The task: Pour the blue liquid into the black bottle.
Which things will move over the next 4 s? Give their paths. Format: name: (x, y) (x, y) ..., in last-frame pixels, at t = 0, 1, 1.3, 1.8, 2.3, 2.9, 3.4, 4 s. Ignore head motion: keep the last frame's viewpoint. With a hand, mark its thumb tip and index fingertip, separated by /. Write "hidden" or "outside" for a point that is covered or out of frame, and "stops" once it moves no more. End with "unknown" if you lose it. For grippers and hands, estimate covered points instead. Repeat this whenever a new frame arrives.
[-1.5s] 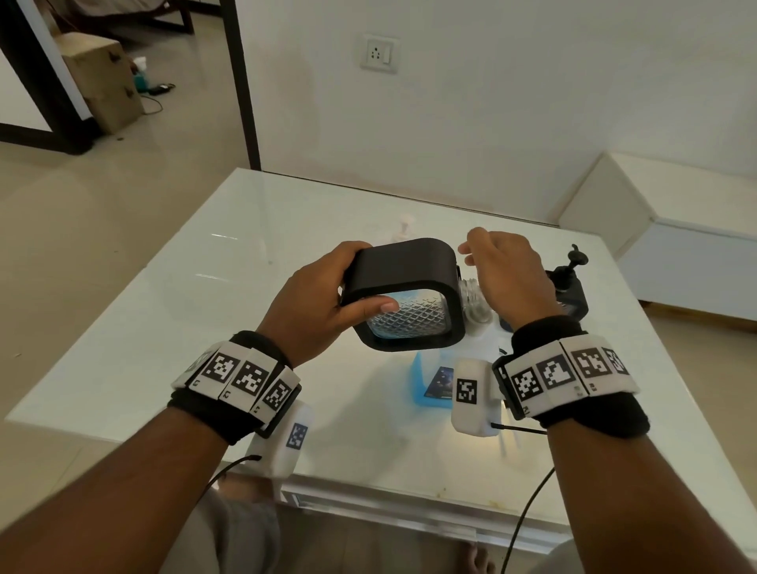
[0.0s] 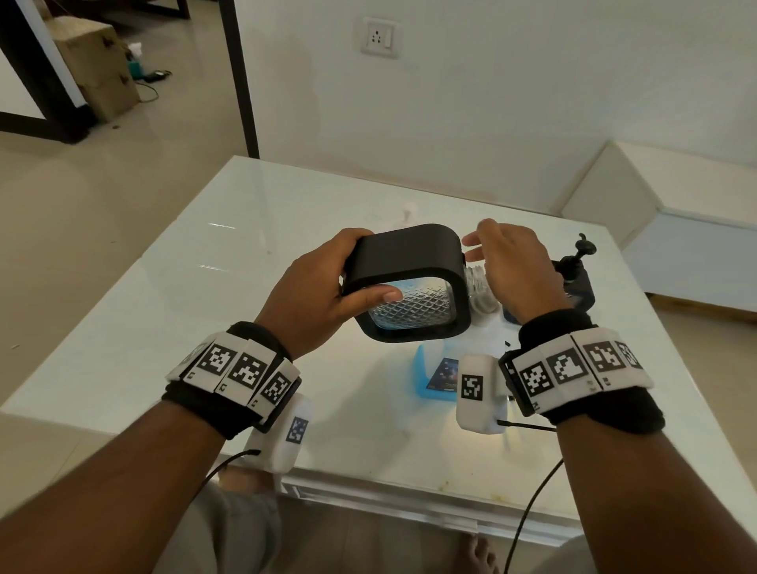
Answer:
right hand: (478, 225)/(454, 251) (483, 222)/(457, 246) (489, 219)/(459, 240) (484, 238)/(459, 245) (479, 225)/(456, 243) (485, 222)/(457, 247) (481, 231)/(459, 255) (495, 230)/(461, 256)

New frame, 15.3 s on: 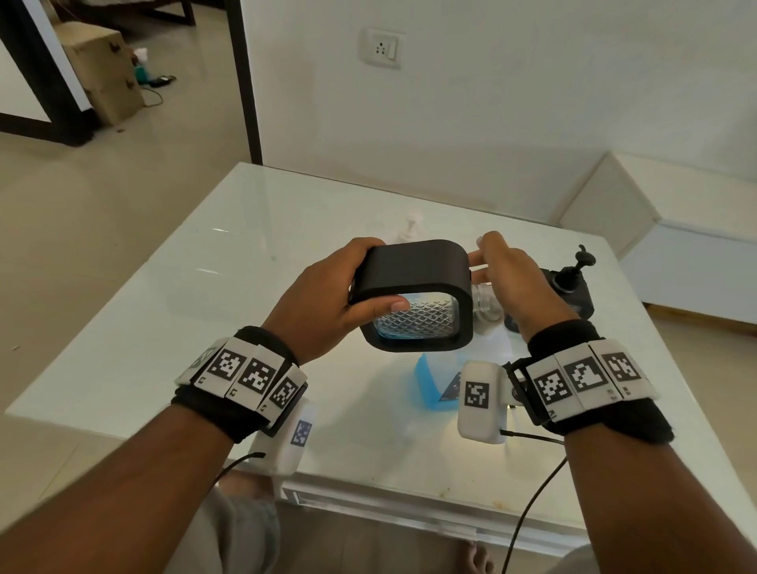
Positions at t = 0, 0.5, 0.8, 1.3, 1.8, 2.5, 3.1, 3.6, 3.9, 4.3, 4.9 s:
right hand: (486, 237)/(458, 264) (485, 236)/(458, 263) (487, 237)/(461, 262) (482, 234)/(457, 262) (485, 248)/(463, 268) (482, 250)/(461, 268) (490, 253)/(467, 266) (485, 250)/(464, 267) (485, 250)/(463, 268) (495, 231)/(462, 257) (497, 234)/(474, 259)

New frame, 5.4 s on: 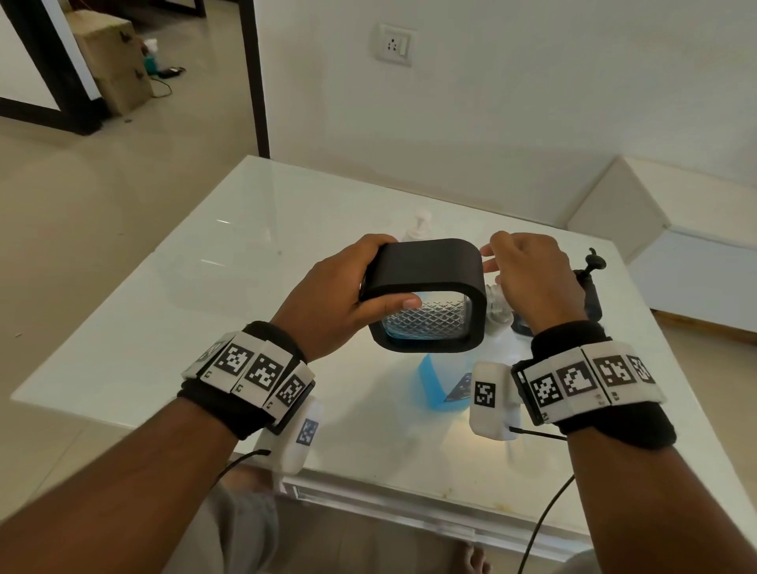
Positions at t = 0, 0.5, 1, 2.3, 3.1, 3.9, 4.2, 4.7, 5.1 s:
right hand: (500, 238)/(482, 260) (496, 239)/(481, 261) (499, 246)/(476, 264) (504, 236)/(493, 259) (496, 240)/(485, 266) (500, 239)/(484, 254) (506, 234)/(488, 245) (497, 241)/(486, 254) (497, 235)/(480, 250)

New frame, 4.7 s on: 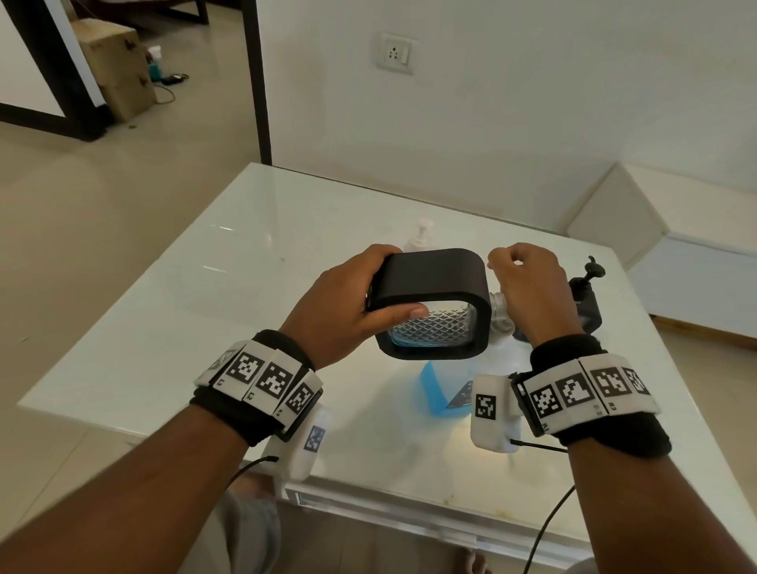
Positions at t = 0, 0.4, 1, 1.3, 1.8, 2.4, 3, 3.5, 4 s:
right hand: (498, 250)/(487, 263) (497, 245)/(481, 260) (501, 243)/(480, 255) (496, 247)/(478, 258) (497, 243)/(477, 256) (499, 249)/(475, 264) (497, 255)/(473, 271) (495, 247)/(481, 264) (500, 247)/(477, 270)

